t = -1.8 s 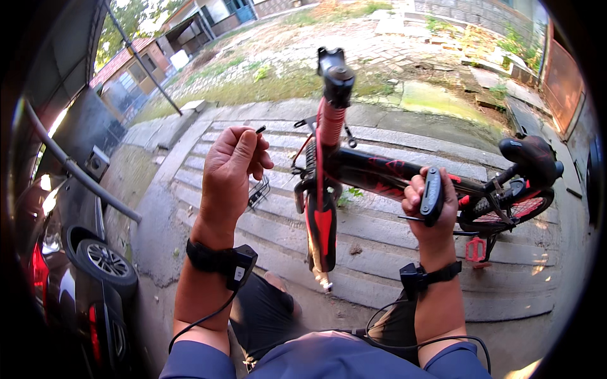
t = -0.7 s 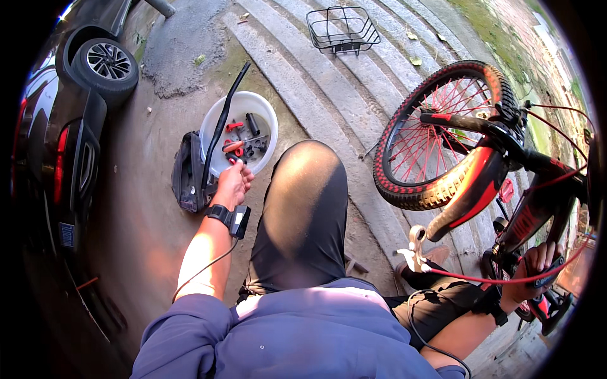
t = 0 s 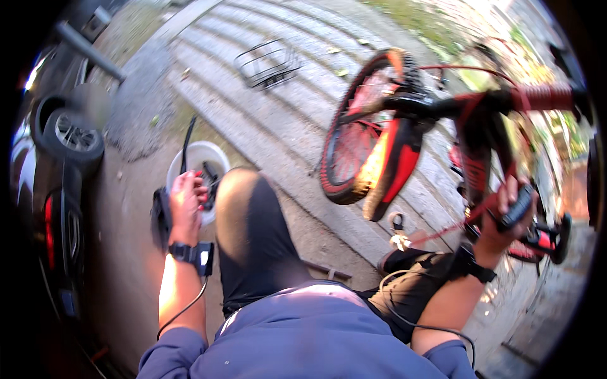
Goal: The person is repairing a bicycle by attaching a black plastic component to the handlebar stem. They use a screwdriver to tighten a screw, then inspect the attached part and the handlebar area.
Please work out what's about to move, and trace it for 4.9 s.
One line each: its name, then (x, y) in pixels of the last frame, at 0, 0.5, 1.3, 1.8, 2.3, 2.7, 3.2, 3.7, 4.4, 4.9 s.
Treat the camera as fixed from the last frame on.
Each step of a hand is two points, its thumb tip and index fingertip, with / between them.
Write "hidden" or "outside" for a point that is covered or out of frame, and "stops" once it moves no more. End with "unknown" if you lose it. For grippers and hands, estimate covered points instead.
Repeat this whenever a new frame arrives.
black folding hex key multi-tool: (517, 208) (496, 213) (503, 209) (503, 208) (502, 207) (503, 207) (504, 207) (504, 207) (503, 202) (502, 197)
black and red bicycle: (486, 156) (514, 177) (513, 179) (517, 179) (514, 179) (516, 180) (516, 180) (516, 180) (519, 187) (513, 182)
left hand: (191, 174)/(195, 173) (277, 160)/(275, 152) (273, 156)/(272, 152) stops
right hand: (534, 194)/(521, 182) (519, 195)/(505, 186) (524, 199)/(514, 188) (524, 196)/(515, 188) (524, 196)/(513, 185) (524, 196)/(514, 186) (525, 197)/(515, 188) (525, 196)/(514, 187) (524, 194)/(515, 183) (522, 194)/(515, 175)

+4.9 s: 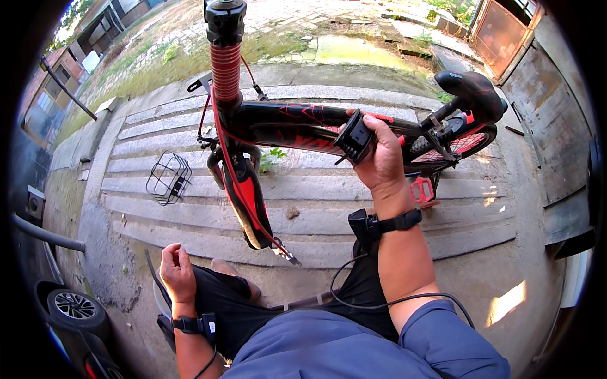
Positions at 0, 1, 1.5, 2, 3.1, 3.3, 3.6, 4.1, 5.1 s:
black folding hex key multi-tool: (355, 137) (336, 134) (239, 227) (220, 244) outside outside outside outside (261, 214)
left hand: (181, 250)/(179, 246) (184, 250)/(181, 246) (210, 249)/(240, 208) (219, 285)/(224, 207) outside outside outside unknown
right hand: (371, 116)/(353, 109) (350, 140)/(342, 108) (253, 242)/(239, 225) (250, 280)/(234, 275) (322, 128)/(340, 99) (324, 128)/(341, 101) (324, 129)/(340, 101) (324, 127)/(339, 103) (287, 233)/(241, 161)

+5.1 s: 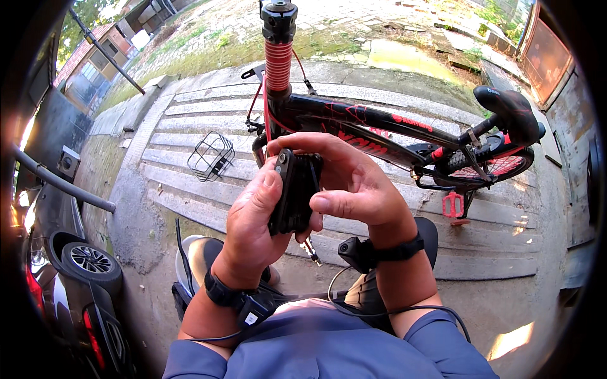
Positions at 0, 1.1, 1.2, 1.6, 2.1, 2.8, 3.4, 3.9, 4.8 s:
black folding hex key multi-tool: (295, 192) (296, 202) (298, 201) (302, 211) (304, 211) (289, 198) (291, 199) (295, 200) (301, 205)
left hand: (259, 166)/(301, 157) (259, 181)/(291, 164) (265, 183)/(295, 165) (269, 190)/(307, 174) (271, 195)/(306, 178) (252, 179)/(296, 165) (258, 179)/(295, 165) (261, 182)/(298, 169) (266, 182)/(310, 176)
right hand: (314, 212)/(285, 144) (316, 179)/(299, 150) (322, 163)/(305, 145) (327, 177)/(314, 121) (339, 177)/(320, 126) (312, 221)/(310, 115) (314, 165)/(316, 129) (316, 159)/(324, 139) (334, 157)/(321, 152)

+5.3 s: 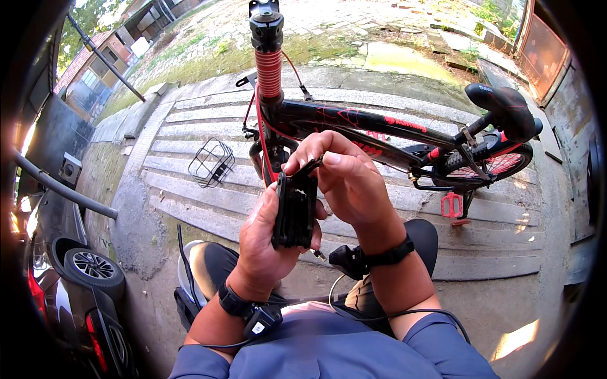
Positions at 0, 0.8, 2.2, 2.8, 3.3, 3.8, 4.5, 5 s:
black folding hex key multi-tool: (295, 209) (299, 212) (337, 102) (327, 82) (319, 80) (321, 86) (329, 87) (323, 76)
black and red bicycle: (354, 124) (354, 124) (354, 124) (354, 124) (310, 109) (313, 114) (309, 120) (298, 117)
left hand: (262, 188)/(302, 180) (266, 188)/(305, 178) (217, 153)/(229, 136) (212, 38)/(220, 25) (265, 6)/(282, 9) (267, 8)/(288, 16) (269, 11)/(289, 17) (280, 18)/(284, 15)
right hand: (329, 155)/(315, 160) (297, 194)/(299, 178) (350, 72)/(344, 55) (324, 47)/(315, 47) (321, 52)/(315, 48) (325, 49)/(318, 54) (350, 39)/(321, 57) (345, 45)/(320, 55)

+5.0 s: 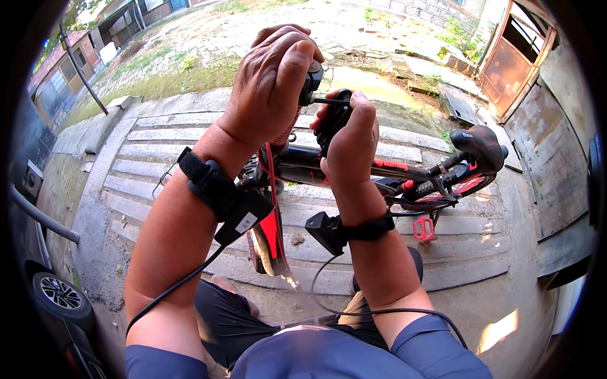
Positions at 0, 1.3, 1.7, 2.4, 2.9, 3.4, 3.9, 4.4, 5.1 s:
black folding hex key multi-tool: (333, 121) (333, 117) (337, 118) (331, 113) (337, 97) (344, 98) (347, 87) (345, 91) (354, 74)
black and red bicycle: (316, 168) (338, 182) (335, 183) (331, 180) (332, 175) (342, 176) (343, 174) stops
left hand: (314, 59)/(315, 56) (311, 51)/(314, 61) (309, 50)/(319, 62) (304, 51)/(317, 62) (309, 52)/(320, 62) (306, 51)/(317, 62) (307, 51)/(317, 61) (300, 48)/(317, 64) (300, 47)/(318, 62)
right hand: (359, 93)/(331, 99) (354, 75)/(312, 131) (353, 77)/(324, 130) (338, 95)/(321, 105) (358, 75)/(328, 70) (356, 73)/(330, 69) (361, 69)/(335, 57) (333, 45)/(315, 70) (345, 56)/(330, 46)

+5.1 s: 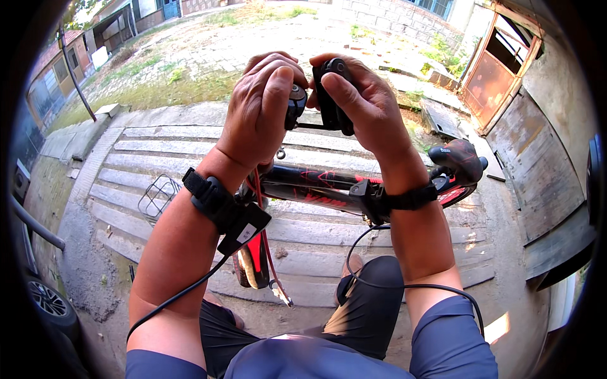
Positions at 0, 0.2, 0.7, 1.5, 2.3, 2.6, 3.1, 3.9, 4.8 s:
black folding hex key multi-tool: (334, 95) (343, 100) (345, 147) (314, 122) (332, 92) (338, 93) (343, 150) (321, 147) (322, 147)
right hand: (326, 78)/(313, 68) (328, 93)/(326, 68) (377, 152)/(359, 129) (297, 143)/(293, 134) (352, 73)/(318, 61) (344, 90)/(325, 63) (338, 190)/(357, 132) (321, 165)/(317, 143) (374, 94)/(354, 62)

